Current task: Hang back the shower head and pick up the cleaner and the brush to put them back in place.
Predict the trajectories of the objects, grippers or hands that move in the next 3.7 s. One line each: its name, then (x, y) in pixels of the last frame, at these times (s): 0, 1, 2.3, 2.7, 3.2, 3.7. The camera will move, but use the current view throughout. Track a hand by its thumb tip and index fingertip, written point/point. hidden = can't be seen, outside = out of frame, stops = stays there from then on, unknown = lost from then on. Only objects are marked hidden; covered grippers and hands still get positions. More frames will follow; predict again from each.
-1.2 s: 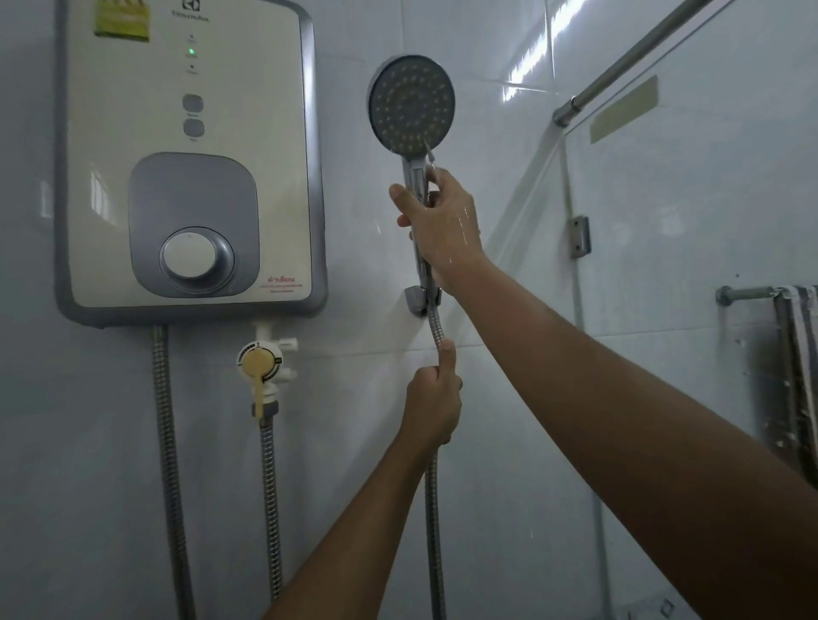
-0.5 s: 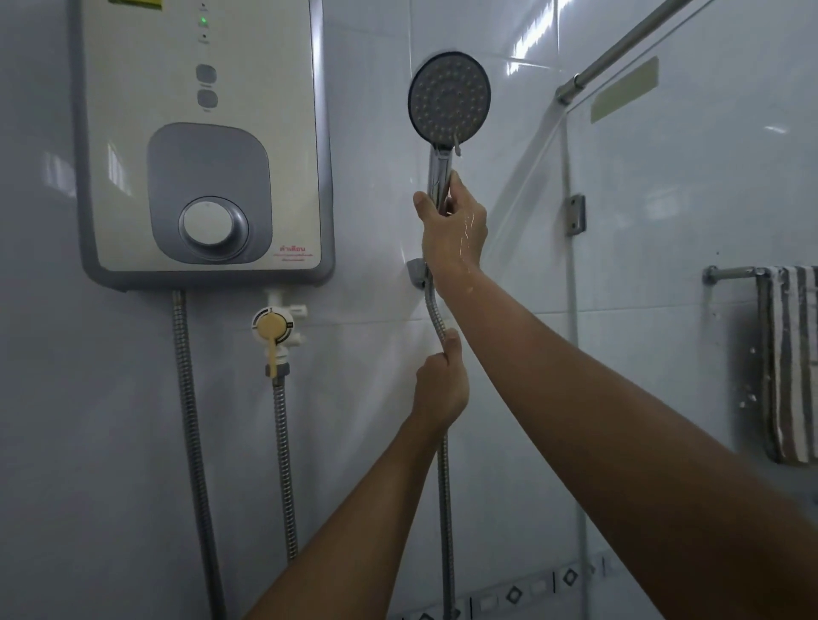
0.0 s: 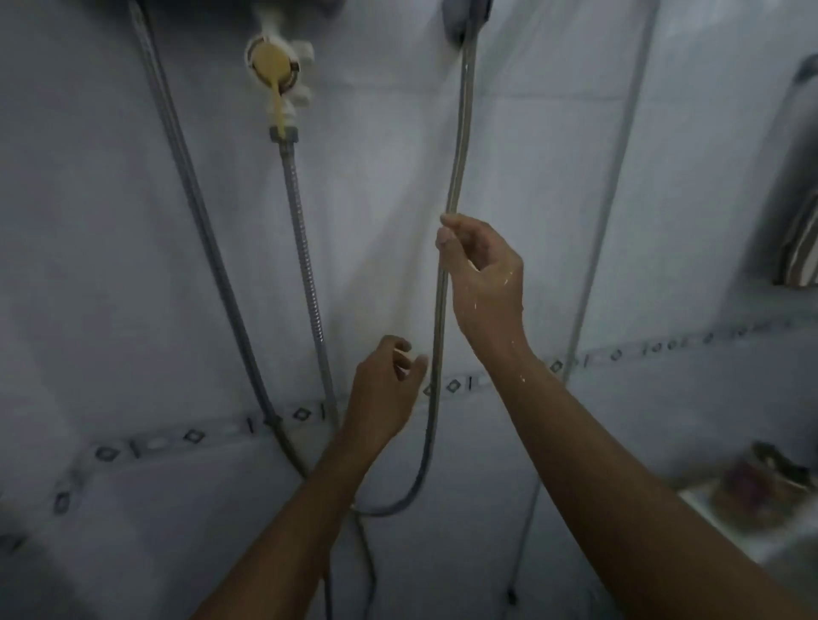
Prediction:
left hand: (422, 353)/(412, 351) outside outside outside unknown
right hand: (443, 231)/(440, 221) outside outside outside unknown

